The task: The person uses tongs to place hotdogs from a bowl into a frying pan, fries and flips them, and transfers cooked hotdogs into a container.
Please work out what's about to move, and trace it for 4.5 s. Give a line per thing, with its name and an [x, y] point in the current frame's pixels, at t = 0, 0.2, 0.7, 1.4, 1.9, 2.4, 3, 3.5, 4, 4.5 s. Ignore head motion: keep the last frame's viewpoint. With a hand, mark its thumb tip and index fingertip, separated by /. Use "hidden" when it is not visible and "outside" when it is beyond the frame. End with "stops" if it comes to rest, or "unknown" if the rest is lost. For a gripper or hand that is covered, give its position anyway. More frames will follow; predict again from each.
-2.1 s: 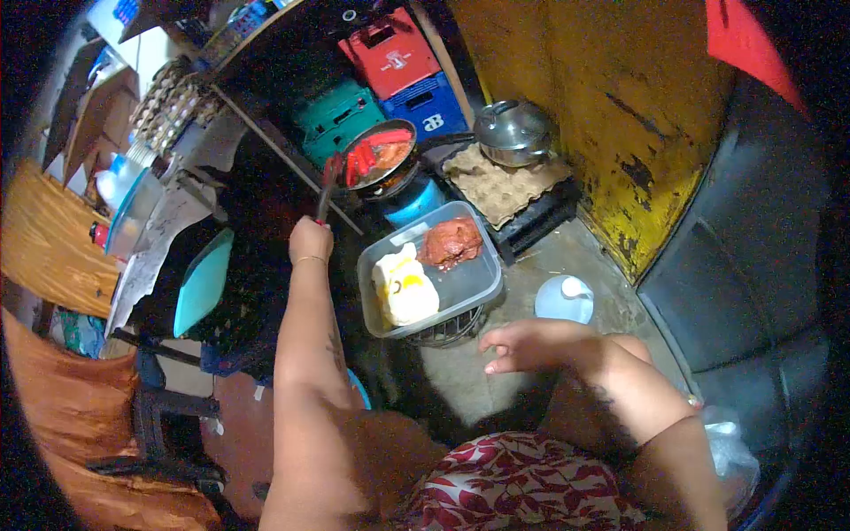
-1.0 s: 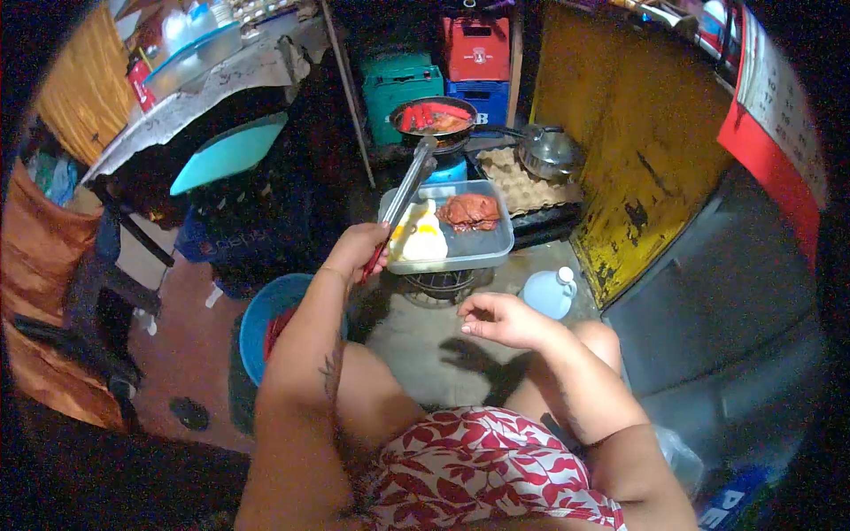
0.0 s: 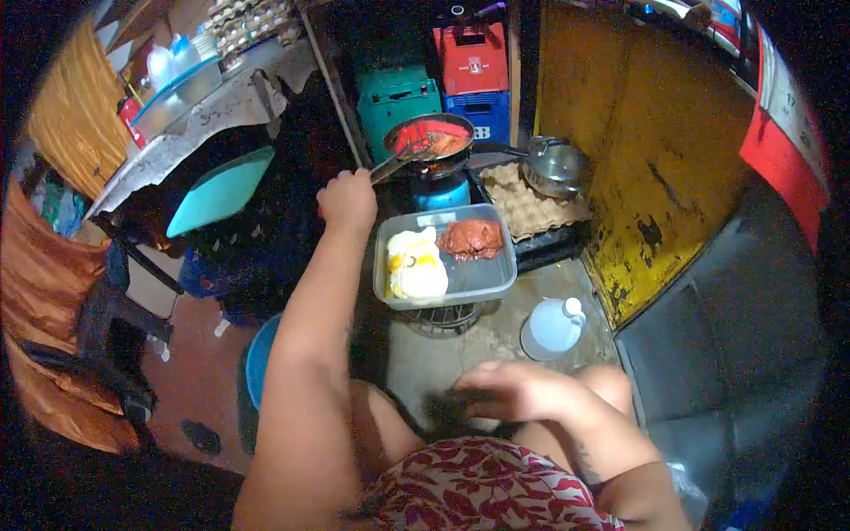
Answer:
metal tongs with red handle: [392, 166] [397, 149] [410, 148] [415, 147] [407, 141] [426, 150] [390, 171] [392, 210] [423, 144] [441, 135]
left hand: [364, 186]/[360, 183] [375, 146]/[373, 149] [392, 148]/[389, 149] [392, 162]/[388, 156] [383, 150]/[383, 151] [408, 151]/[406, 155] [383, 204]/[381, 210] [372, 244]/[363, 235] [407, 136]/[403, 139] [431, 131]/[425, 132]
right hand: [476, 410]/[458, 385] [484, 396]/[471, 368] [495, 377]/[484, 348] [494, 379]/[480, 352] [491, 385]/[479, 355] [490, 377]/[481, 350] [491, 380]/[480, 356] [483, 408]/[472, 374] [514, 380]/[502, 351] [541, 360]/[521, 331]

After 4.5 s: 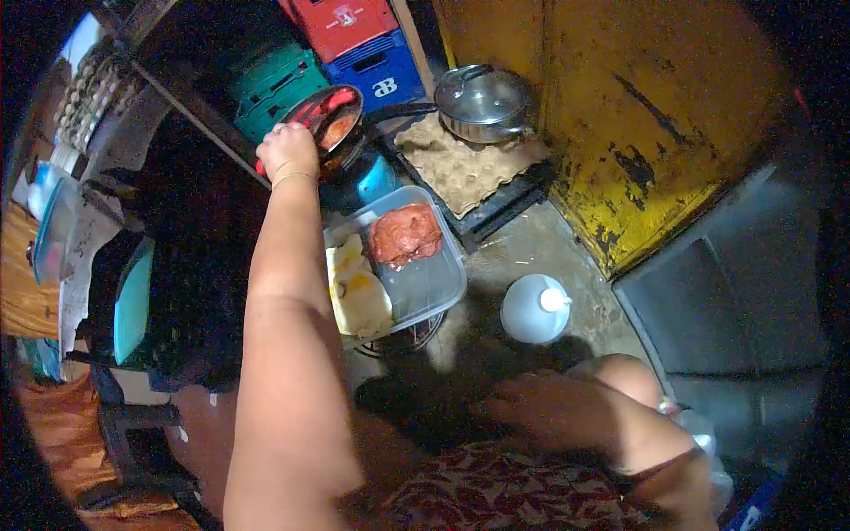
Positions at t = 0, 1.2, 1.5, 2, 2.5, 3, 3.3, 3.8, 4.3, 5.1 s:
metal tongs with red handle: [309, 130] [303, 135] [292, 153] [272, 185] [307, 270] [329, 303] [301, 303] [275, 296] [286, 297] [255, 292]
left hand: [294, 134]/[290, 135] [279, 148]/[283, 150] [261, 170]/[265, 172] [255, 218]/[255, 215] [300, 324]/[306, 324] [318, 344]/[312, 337] [313, 344]/[321, 344] [295, 327]/[308, 343] [303, 328]/[313, 349] [276, 319]/[290, 339]
right hand: [504, 445]/[474, 406] [490, 457]/[469, 424] [487, 471]/[466, 433] [486, 462]/[468, 425] [463, 442]/[453, 410] [431, 471]/[421, 439] [434, 471]/[427, 438] [425, 489]/[408, 454] unknown

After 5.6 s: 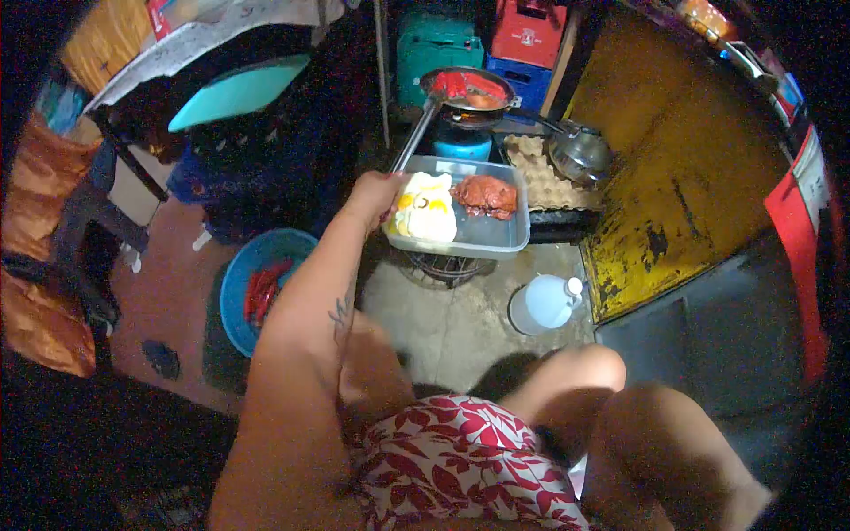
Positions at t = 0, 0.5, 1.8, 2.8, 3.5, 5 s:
metal tongs with red handle: [413, 143] [441, 98] [461, 88] [453, 123] [464, 185] [440, 179]
slice of ham: [482, 98] [482, 98] [494, 86] [514, 123] [517, 187] [530, 187]
left hand: [408, 176]/[399, 197] [415, 107]/[408, 101] [432, 97]/[427, 89] [419, 135]/[412, 122] [426, 187]/[424, 180] [396, 192]/[392, 180]

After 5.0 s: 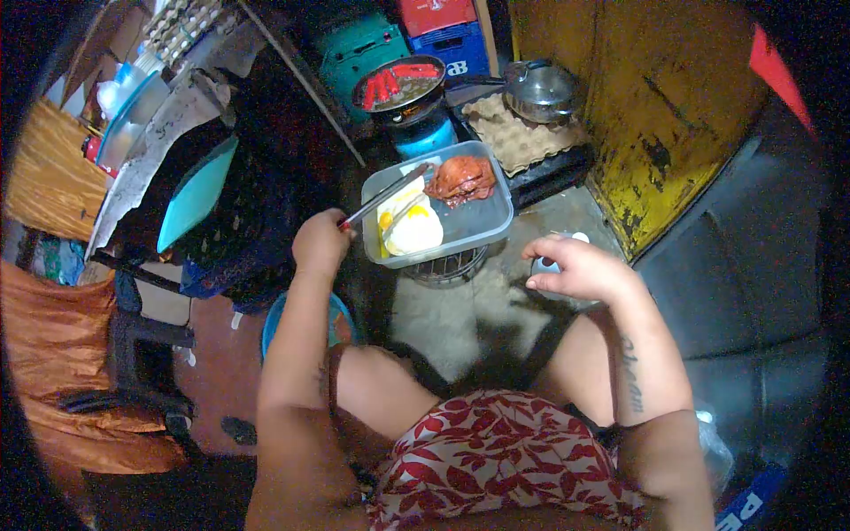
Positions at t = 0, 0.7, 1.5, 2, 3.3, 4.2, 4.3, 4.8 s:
metal tongs with red handle: [385, 199] [412, 192] [405, 194] [389, 186] [265, 368] [288, 365] [287, 357] [344, 143]
red hotdog: hidden hidden hidden hidden [276, 362] [290, 332] [284, 312] [369, 94]
left hand: [348, 232]/[342, 222] [380, 214]/[374, 207] [376, 219]/[370, 213] [362, 222]/[351, 211] [267, 396]/[261, 394] [290, 396]/[285, 397] [292, 395]/[286, 394] [333, 187]/[330, 188]
right hand: [533, 284]/[526, 255] [550, 277]/[545, 250] [540, 292]/[534, 264] [541, 295]/[536, 265] [513, 315]/[502, 287] [505, 340]/[497, 307] [507, 342]/[500, 308] [524, 332]/[508, 297]

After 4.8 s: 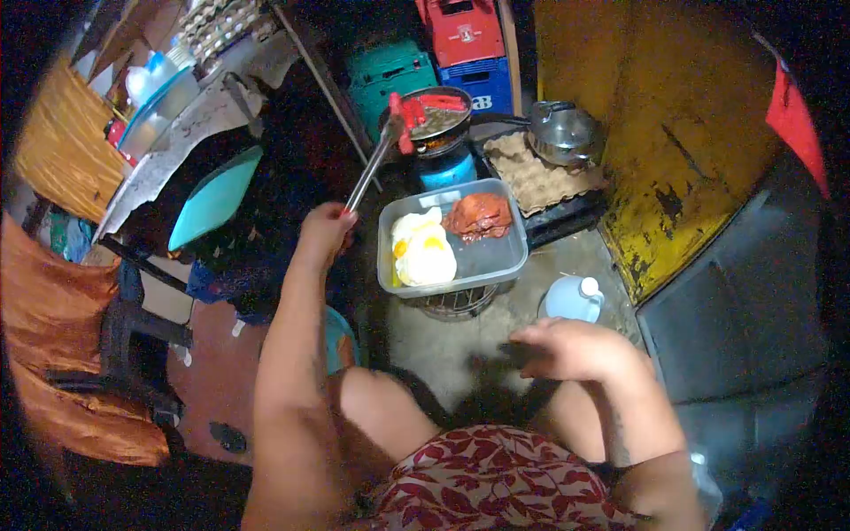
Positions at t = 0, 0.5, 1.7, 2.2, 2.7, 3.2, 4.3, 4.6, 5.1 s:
metal tongs with red handle: [371, 170] [411, 131] [416, 131] [410, 125] [365, 163] [273, 383] [296, 403] [287, 351] [383, 134]
red hotdog: [400, 123] [437, 113] [444, 110] [444, 110] hidden hidden hidden hidden hidden
red hotdog: hidden hidden hidden hidden hidden [283, 375] [290, 367] [287, 296] [414, 97]
left hand: [356, 213]/[352, 213] [398, 148]/[382, 154] [377, 135]/[377, 134] [373, 132]/[370, 129] [359, 203]/[356, 209] [288, 412]/[286, 413] [302, 424]/[297, 427] [290, 398]/[285, 396] [360, 167]/[354, 162]
right hand: [531, 373]/[518, 338] [566, 351]/[550, 316] [554, 351]/[543, 314] [549, 339]/[536, 307] [531, 332]/[527, 305] [516, 365]/[512, 331] [513, 373]/[510, 339] [516, 380]/[511, 345] [531, 368]/[521, 334]

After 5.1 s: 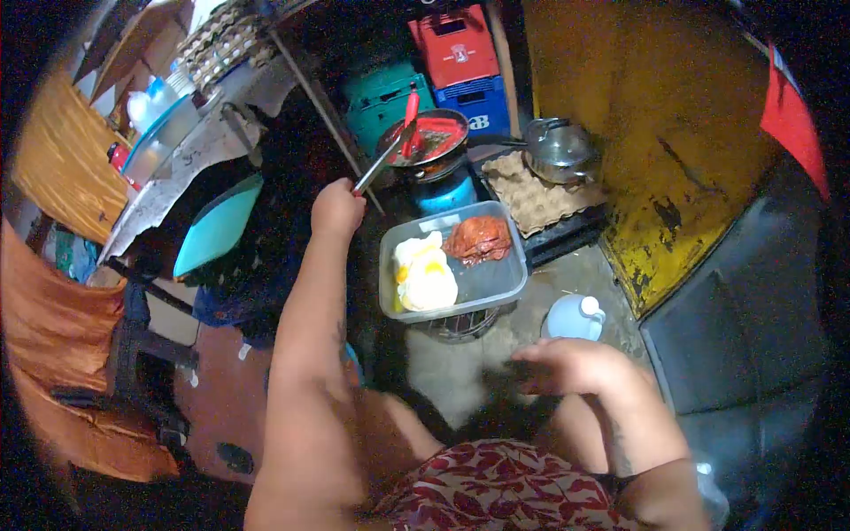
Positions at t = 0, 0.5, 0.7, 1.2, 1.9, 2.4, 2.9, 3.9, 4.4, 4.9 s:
metal tongs with red handle: [379, 163] [408, 152] [405, 148] [408, 155] [411, 147] [413, 151] [409, 155] [403, 158] [398, 155] [389, 151]
red hotdog: [409, 123] [431, 150] stops
left hand: [358, 197]/[351, 192] [386, 159]/[384, 156] [381, 158]/[380, 157] [381, 169]/[379, 170] [399, 164]/[393, 166] [396, 166]/[391, 166] [392, 167]/[387, 170] [393, 179]/[385, 183] [384, 171]/[377, 171] [371, 174]/[365, 173]
right hand: [529, 391]/[519, 358] [540, 380]/[534, 345] [540, 380]/[535, 349] [542, 377]/[530, 344] [544, 374]/[534, 346] stops

